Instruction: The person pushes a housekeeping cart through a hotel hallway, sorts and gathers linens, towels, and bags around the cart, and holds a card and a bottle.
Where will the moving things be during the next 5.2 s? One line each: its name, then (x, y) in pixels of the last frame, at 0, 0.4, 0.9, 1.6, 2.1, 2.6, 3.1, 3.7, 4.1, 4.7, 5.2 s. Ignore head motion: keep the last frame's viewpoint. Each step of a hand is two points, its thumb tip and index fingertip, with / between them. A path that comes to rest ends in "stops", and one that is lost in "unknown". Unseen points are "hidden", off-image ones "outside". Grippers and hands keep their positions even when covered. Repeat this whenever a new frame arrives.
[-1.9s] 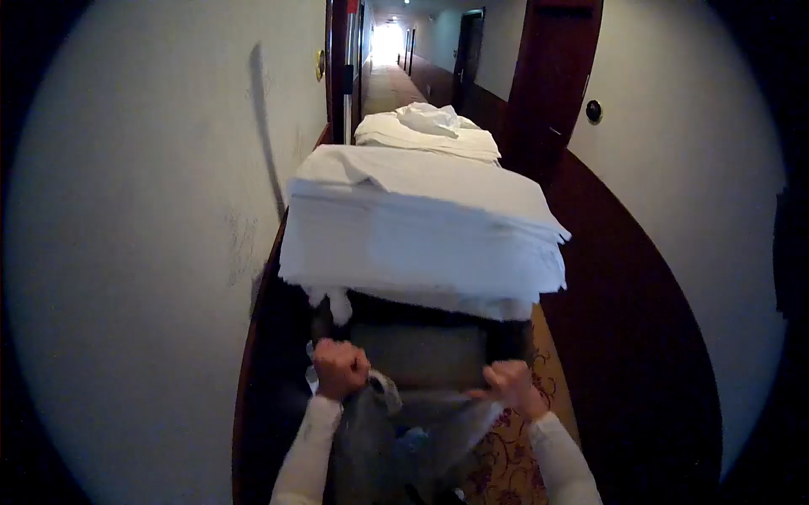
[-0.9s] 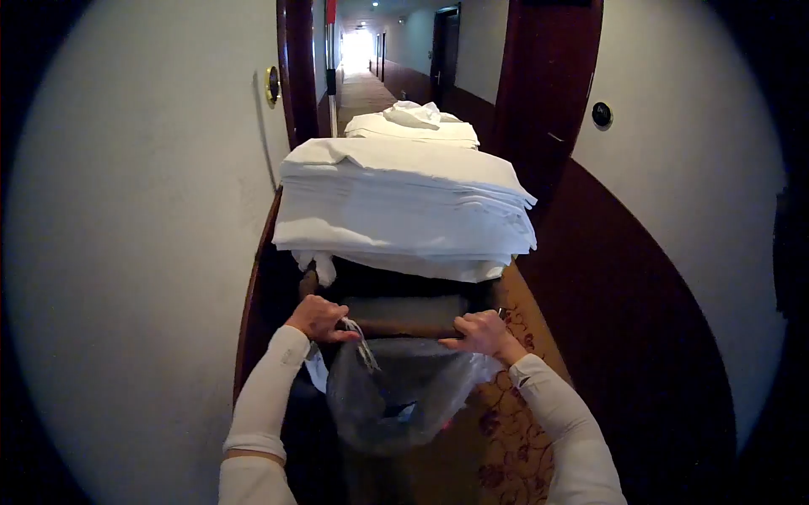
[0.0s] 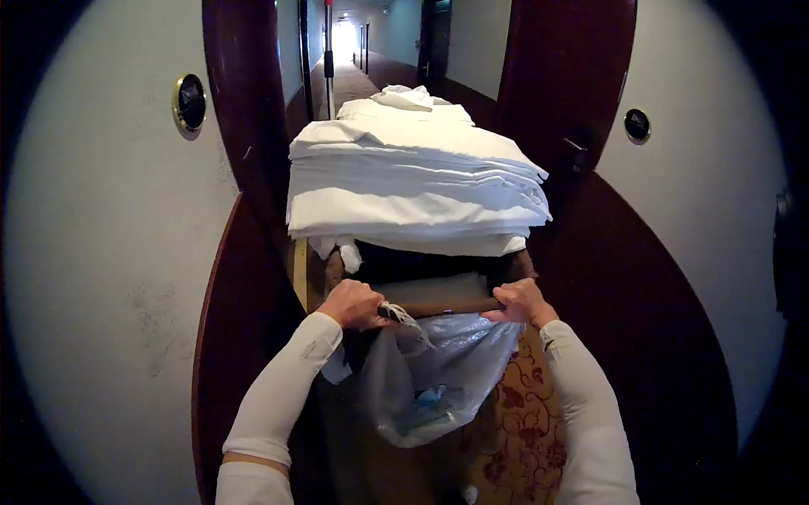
housekeeping cart loaded with white linens: (417, 234) (430, 235) (440, 239) (432, 241) (445, 240) (444, 247) (436, 241) (439, 240) (427, 240) (430, 241) (437, 243)

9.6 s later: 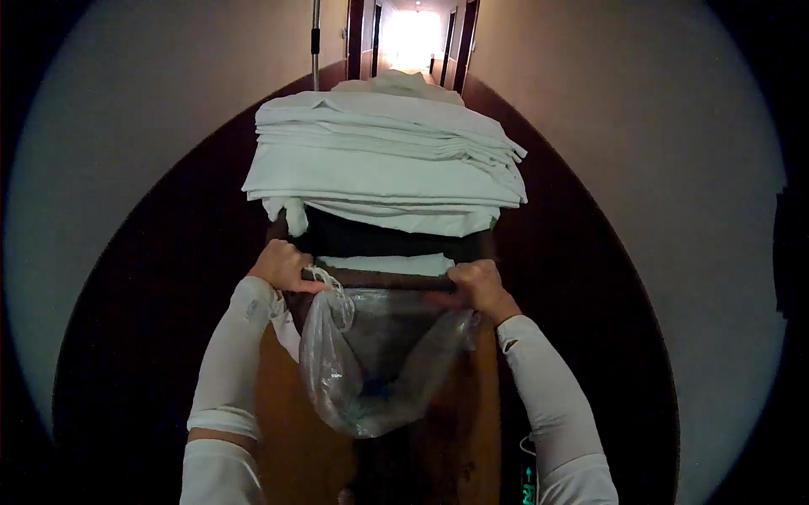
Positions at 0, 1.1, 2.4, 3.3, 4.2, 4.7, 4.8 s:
housekeeping cart loaded with white linens: (383, 210) (360, 215) (370, 211) (391, 211) (367, 214) (375, 243) (373, 255)

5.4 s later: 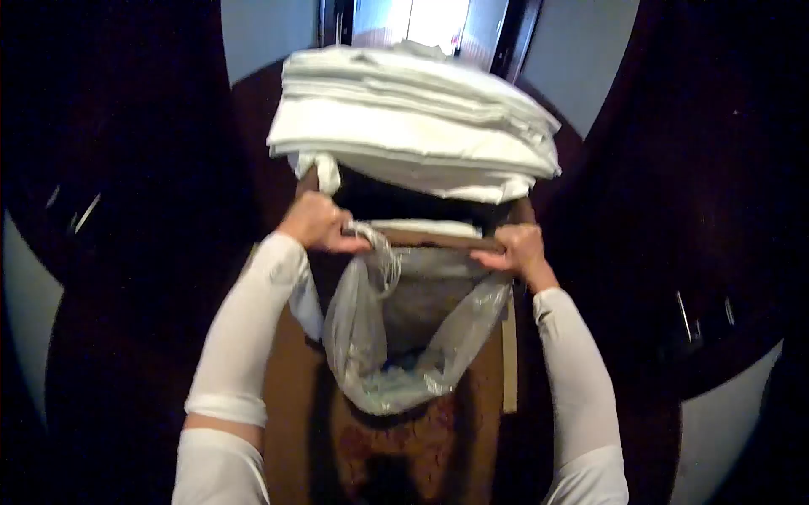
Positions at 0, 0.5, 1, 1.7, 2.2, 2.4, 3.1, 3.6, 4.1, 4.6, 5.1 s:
housekeeping cart loaded with white linens: (412, 174) (435, 164) (439, 169) (414, 164) (427, 164) (430, 168) (413, 163) (431, 160) (435, 162) (424, 158) (435, 163)

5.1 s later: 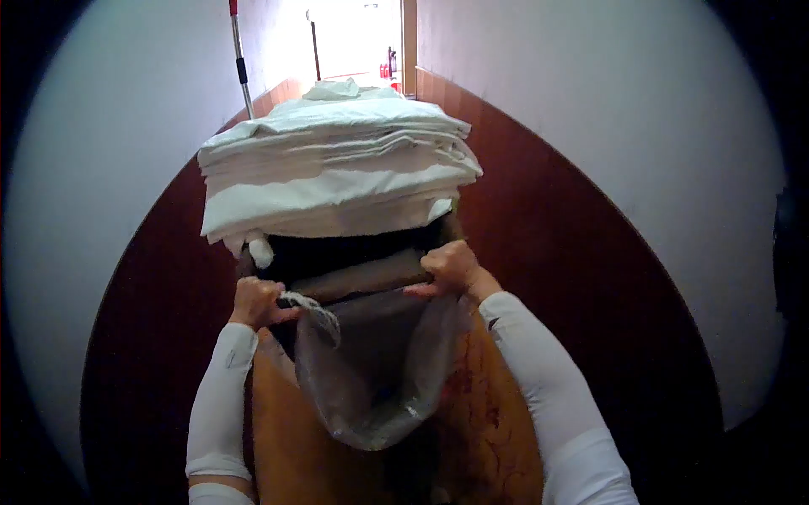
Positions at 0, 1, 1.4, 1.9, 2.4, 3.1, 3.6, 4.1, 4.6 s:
housekeeping cart loaded with white linens: (344, 220) (341, 217) (338, 218) (337, 217) (335, 219) (348, 225) (340, 217) (331, 208) (313, 196)
left hand: (303, 310)/(274, 300) (299, 312)/(274, 300) (303, 311)/(274, 299) (300, 315)/(267, 301) (307, 307)/(278, 297) (315, 317)/(285, 300) (310, 315)/(281, 301) (312, 300)/(282, 292) (283, 256)/(261, 248)
right hand: (407, 290)/(439, 273) (407, 292)/(438, 272) (408, 290)/(437, 270) (413, 292)/(438, 271) (410, 286)/(440, 267) (438, 286)/(464, 265) (427, 284)/(452, 262) (413, 261)/(440, 244) (367, 219)/(390, 204)

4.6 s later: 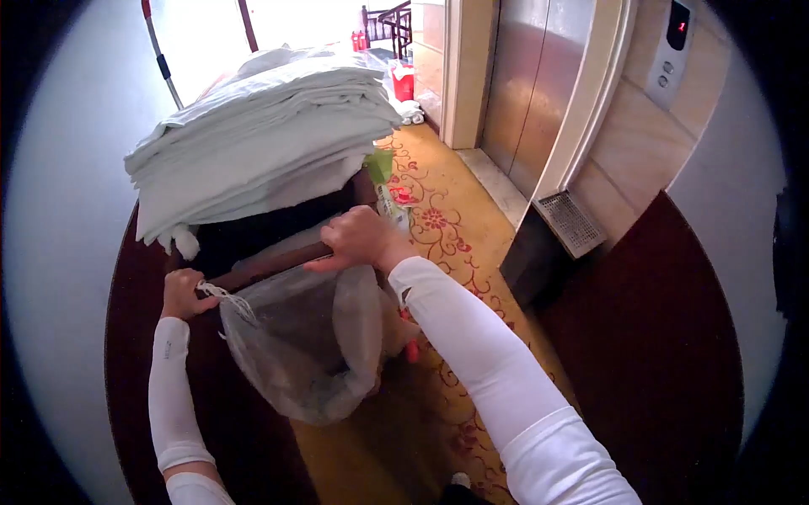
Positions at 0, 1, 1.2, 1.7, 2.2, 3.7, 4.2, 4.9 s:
housekeeping cart loaded with white linens: (271, 202) (250, 161) (253, 150) (252, 127) (258, 123) (214, 256) stops
left hand: (220, 299)/(196, 287) (220, 238)/(202, 234) (224, 224)/(206, 222) (223, 203)/(208, 202) (231, 192)/(216, 191) (394, 185)/(390, 199) (339, 91)/(341, 97) (349, 84)/(340, 90)
right hand: (310, 266)/(345, 242) (286, 194)/(310, 174) (286, 180)/(309, 162) (277, 155)/(297, 142) (283, 146)/(300, 134) (421, 96)/(424, 101) (403, 80)/(405, 82) (366, 83)/(377, 89)

